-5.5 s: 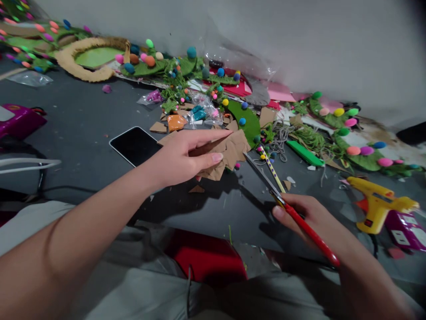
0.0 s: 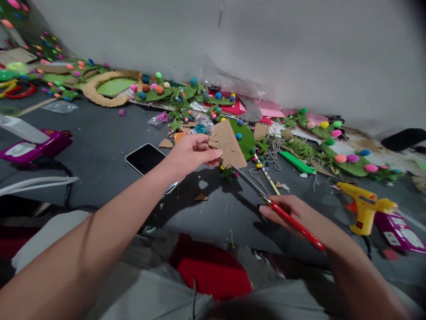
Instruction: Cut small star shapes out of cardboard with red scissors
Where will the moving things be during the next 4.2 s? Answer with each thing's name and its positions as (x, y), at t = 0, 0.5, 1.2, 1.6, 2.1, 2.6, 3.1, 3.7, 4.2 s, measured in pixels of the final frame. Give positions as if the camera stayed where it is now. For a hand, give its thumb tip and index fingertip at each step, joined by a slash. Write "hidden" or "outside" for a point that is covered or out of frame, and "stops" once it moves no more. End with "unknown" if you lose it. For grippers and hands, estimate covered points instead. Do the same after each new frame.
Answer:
red and yellow handled scissors: (273, 205) (273, 206) (272, 206) (272, 206) (271, 206) (268, 203) (274, 201) (277, 195) (273, 194)
brown cardboard piece with drawn stars: (226, 145) (227, 144) (227, 145) (228, 146) (227, 147) (223, 140) (224, 139) (226, 146) (228, 157)
left hand: (226, 153)/(223, 152) (224, 152)/(222, 151) (226, 153)/(220, 152) (228, 154)/(222, 152) (226, 155)/(222, 153) (220, 150)/(219, 147) (227, 150)/(221, 143) (234, 159)/(232, 155) (240, 166)/(244, 168)
right hand: (259, 213)/(273, 221) (259, 212)/(280, 221) (257, 215)/(279, 222) (257, 214)/(279, 222) (254, 213)/(279, 220) (254, 212)/(271, 220) (257, 206)/(279, 215) (259, 197)/(276, 211) (254, 195)/(273, 208)

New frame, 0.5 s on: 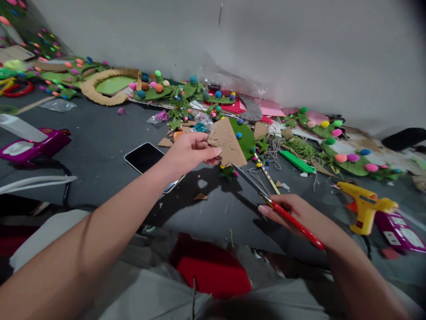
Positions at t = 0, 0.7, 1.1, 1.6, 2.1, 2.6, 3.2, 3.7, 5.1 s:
red and yellow handled scissors: (273, 205) (272, 205) (272, 206) (271, 205) (268, 203) (274, 200) (277, 195) (273, 193) (273, 189)
brown cardboard piece with drawn stars: (226, 143) (227, 144) (227, 144) (227, 146) (222, 139) (223, 138) (226, 145) (228, 156) (229, 156)
left hand: (224, 151)/(221, 150) (226, 152)/(220, 151) (227, 153)/(222, 151) (225, 154)/(222, 152) (220, 149)/(218, 146) (226, 149)/(221, 142) (233, 158)/(231, 154) (240, 165)/(243, 167) (239, 164)/(244, 166)
right hand: (258, 212)/(280, 221) (257, 214)/(278, 221) (257, 214)/(279, 221) (254, 213)/(279, 219) (254, 211)/(271, 219) (257, 205)/(279, 215) (259, 196)/(276, 210) (254, 194)/(272, 207) (254, 187)/(278, 206)

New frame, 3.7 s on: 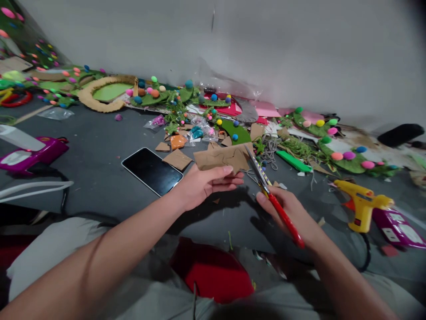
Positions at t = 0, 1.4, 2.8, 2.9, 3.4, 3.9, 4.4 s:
red and yellow handled scissors: (270, 194) (269, 189) (263, 188) stops
left hand: (235, 167)/(239, 169) (234, 166)/(239, 168) (234, 163)/(233, 161) (235, 163)/(235, 162) (233, 160)/(234, 163) (233, 162)/(236, 164) (233, 163)/(236, 166)
right hand: (251, 196)/(270, 208) (251, 188)/(275, 206) (245, 189)/(263, 206) (245, 189)/(262, 206) (243, 188)/(260, 204) (243, 187)/(263, 204) (243, 188)/(265, 206)

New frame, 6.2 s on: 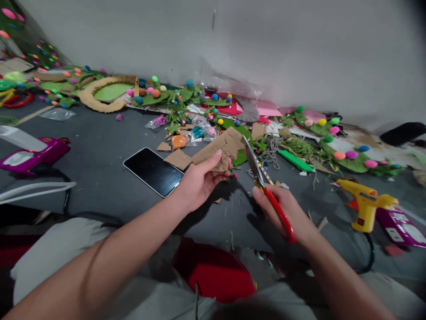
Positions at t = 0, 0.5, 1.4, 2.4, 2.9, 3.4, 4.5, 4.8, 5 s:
red and yellow handled scissors: (264, 188) (264, 187) (263, 188) (264, 187) (264, 188) (265, 187) (271, 204) stops
brown cardboard piece with drawn stars: (222, 148) (222, 148) (222, 148) (220, 147) (221, 148) (219, 148) (215, 150) stops
left hand: (222, 150)/(229, 156) (224, 150)/(228, 155) (226, 151)/(228, 153) (222, 149)/(227, 154) (223, 150)/(228, 154) (213, 146)/(221, 147) (213, 145)/(209, 137) (212, 144)/(208, 138) (211, 145)/(206, 138)
right hand: (249, 188)/(266, 207) (249, 187)/(266, 208) (246, 188)/(268, 206) (250, 187)/(268, 208) (250, 189)/(264, 209) (252, 189)/(266, 210) (257, 213)/(278, 223) stops

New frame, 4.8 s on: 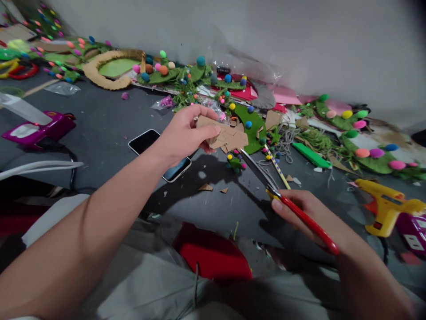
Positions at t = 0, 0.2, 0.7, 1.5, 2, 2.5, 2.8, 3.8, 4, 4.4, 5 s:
red and yellow handled scissors: (281, 198) (279, 198) (279, 198) (279, 199) (277, 200) (311, 167) (316, 165) (327, 159) (308, 169) (286, 185) (290, 184)
brown cardboard piece with drawn stars: (225, 135) (223, 134) (224, 137) (224, 139) (221, 133) (248, 159) (250, 164) (239, 144) (234, 142) (229, 135) (231, 139)
left hand: (224, 128)/(219, 121) (222, 128)/(217, 121) (223, 130)/(220, 124) (221, 133)/(219, 127) (217, 128)/(215, 121) (248, 158)/(236, 148) (252, 163)/(238, 154) (236, 142)/(225, 133) (233, 140)/(224, 130) (229, 134)/(219, 124) (228, 140)/(220, 122)
right hand: (265, 207)/(286, 218) (264, 206)/(284, 218) (263, 205)/(285, 218) (259, 203)/(289, 217) (258, 206)/(288, 218) (267, 173)/(282, 182) (268, 172)/(285, 182) (278, 167)/(291, 178) (276, 177)/(292, 187) (267, 188)/(280, 195) (271, 187)/(277, 199)

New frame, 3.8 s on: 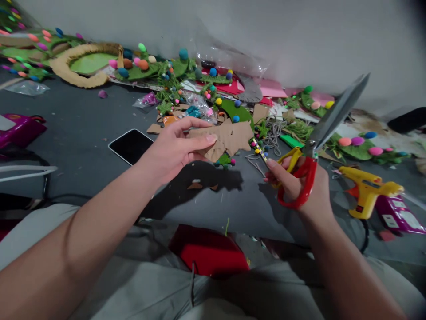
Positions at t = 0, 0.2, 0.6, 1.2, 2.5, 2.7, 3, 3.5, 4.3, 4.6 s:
red and yellow handled scissors: (310, 149) (293, 160) (274, 177) (276, 176) (267, 198) (266, 198) (265, 198) (264, 199) (266, 194) (266, 196)
brown cardboard piece with drawn stars: (224, 140) (218, 137) (212, 130) (215, 134) (212, 138) (212, 139) (212, 141) (212, 144) (211, 138) (211, 138)
left hand: (220, 137)/(209, 129) (216, 136)/(207, 126) (212, 129)/(201, 119) (212, 136)/(203, 118) (213, 134)/(213, 117) (214, 134)/(214, 117) (214, 136)/(216, 118) (216, 138)/(218, 120) (210, 133)/(207, 121) (210, 133)/(206, 120)
right hand: (264, 160)/(278, 170) (264, 170)/(279, 179) (255, 182)/(269, 188) (258, 181)/(266, 192) (258, 218)/(269, 215) (256, 218)/(271, 215) (255, 219)/(272, 216) (256, 223)/(270, 218) (259, 214)/(270, 212) (257, 214)/(271, 211)

